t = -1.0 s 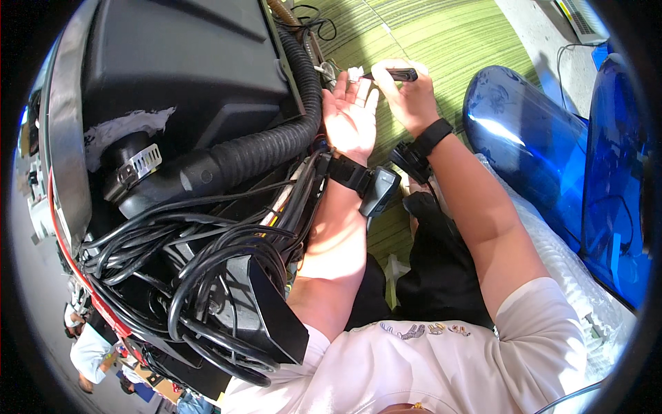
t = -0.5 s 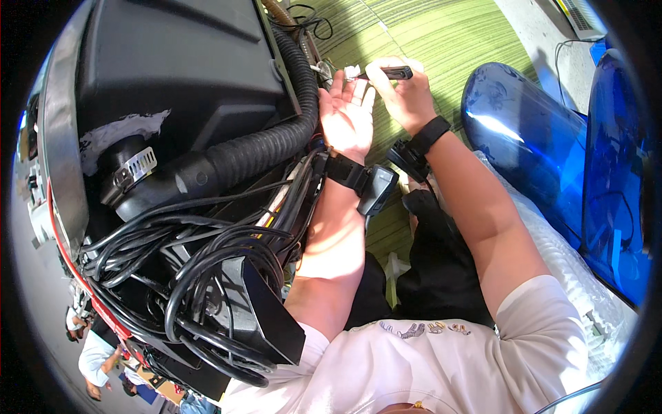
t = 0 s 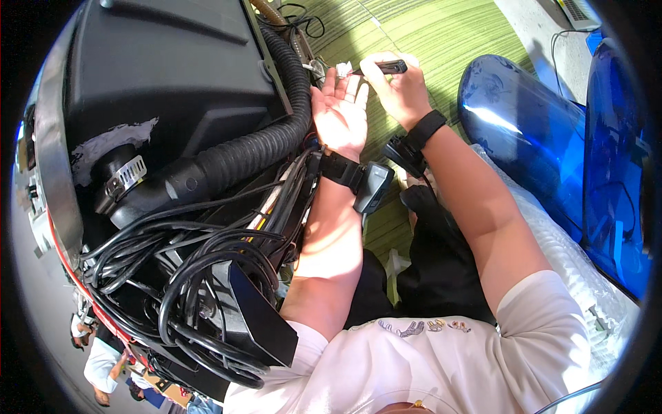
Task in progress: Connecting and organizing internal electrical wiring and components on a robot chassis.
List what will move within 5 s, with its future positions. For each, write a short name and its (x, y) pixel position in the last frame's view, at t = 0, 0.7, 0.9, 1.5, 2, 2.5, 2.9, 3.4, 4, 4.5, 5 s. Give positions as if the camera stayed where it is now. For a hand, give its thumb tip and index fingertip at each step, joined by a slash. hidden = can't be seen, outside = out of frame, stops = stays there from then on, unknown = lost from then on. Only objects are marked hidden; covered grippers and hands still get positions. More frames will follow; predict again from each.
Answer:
black marker pen: (382, 67) (389, 55) (386, 56) (480, 167) (480, 148) (420, 132) (407, 129) (401, 136) stops
thin wire with small white tag: (343, 69) (358, 77) stops
wire connector with white label: hidden hidden hidden (350, 145) (371, 133) (368, 121) (369, 116) (370, 114) (376, 113) stops
left hand: (308, 87)/(334, 69) (360, 103)/(372, 98) (354, 164)/(358, 160) (352, 164)/(339, 150) (368, 140)/(365, 129) (360, 129)/(362, 113) (368, 130)/(363, 106) (369, 130)/(362, 106) (373, 129)/(366, 105) stops
right hand: (364, 70)/(364, 65) (372, 54)/(373, 58) (377, 46)/(371, 55) (501, 160)/(471, 145) (511, 147)/(475, 129) (423, 129)/(418, 122) (408, 129)/(409, 121) (397, 142)/(399, 126) stops

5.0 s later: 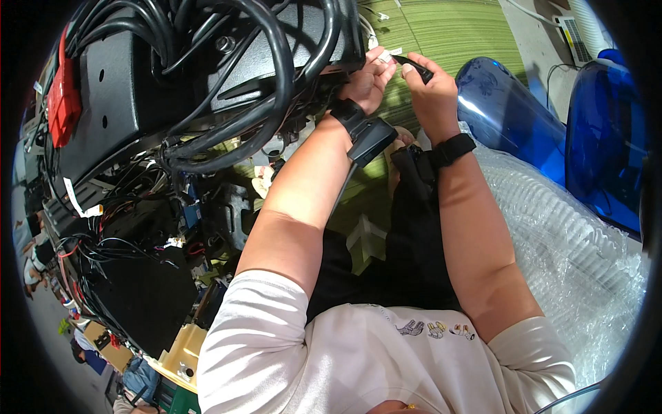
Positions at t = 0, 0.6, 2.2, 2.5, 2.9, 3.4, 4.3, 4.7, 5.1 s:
black marker pen: (413, 65) (411, 67) (410, 68) (415, 67) (415, 68) (415, 68) (410, 70) (417, 68) (459, 50)
wire connector with white label: (389, 55) (389, 54) (388, 55) (388, 55) (388, 56) (388, 55) (389, 55) (386, 70) (373, 86)
left hand: (384, 66)/(381, 48) (383, 64)/(380, 48) (383, 64)/(379, 49) (383, 63)/(379, 48) (383, 63)/(381, 48) (382, 63)/(380, 48) (382, 62)/(380, 48) (385, 73)/(381, 60) (365, 112)/(352, 95)
right hand: (407, 67)/(411, 59) (406, 70)/(410, 61) (404, 71)/(408, 63) (408, 68)/(411, 62) (407, 68)/(408, 63) (407, 67)/(408, 62) (404, 72)/(404, 66) (410, 67)/(412, 60) (446, 39)/(445, 35)

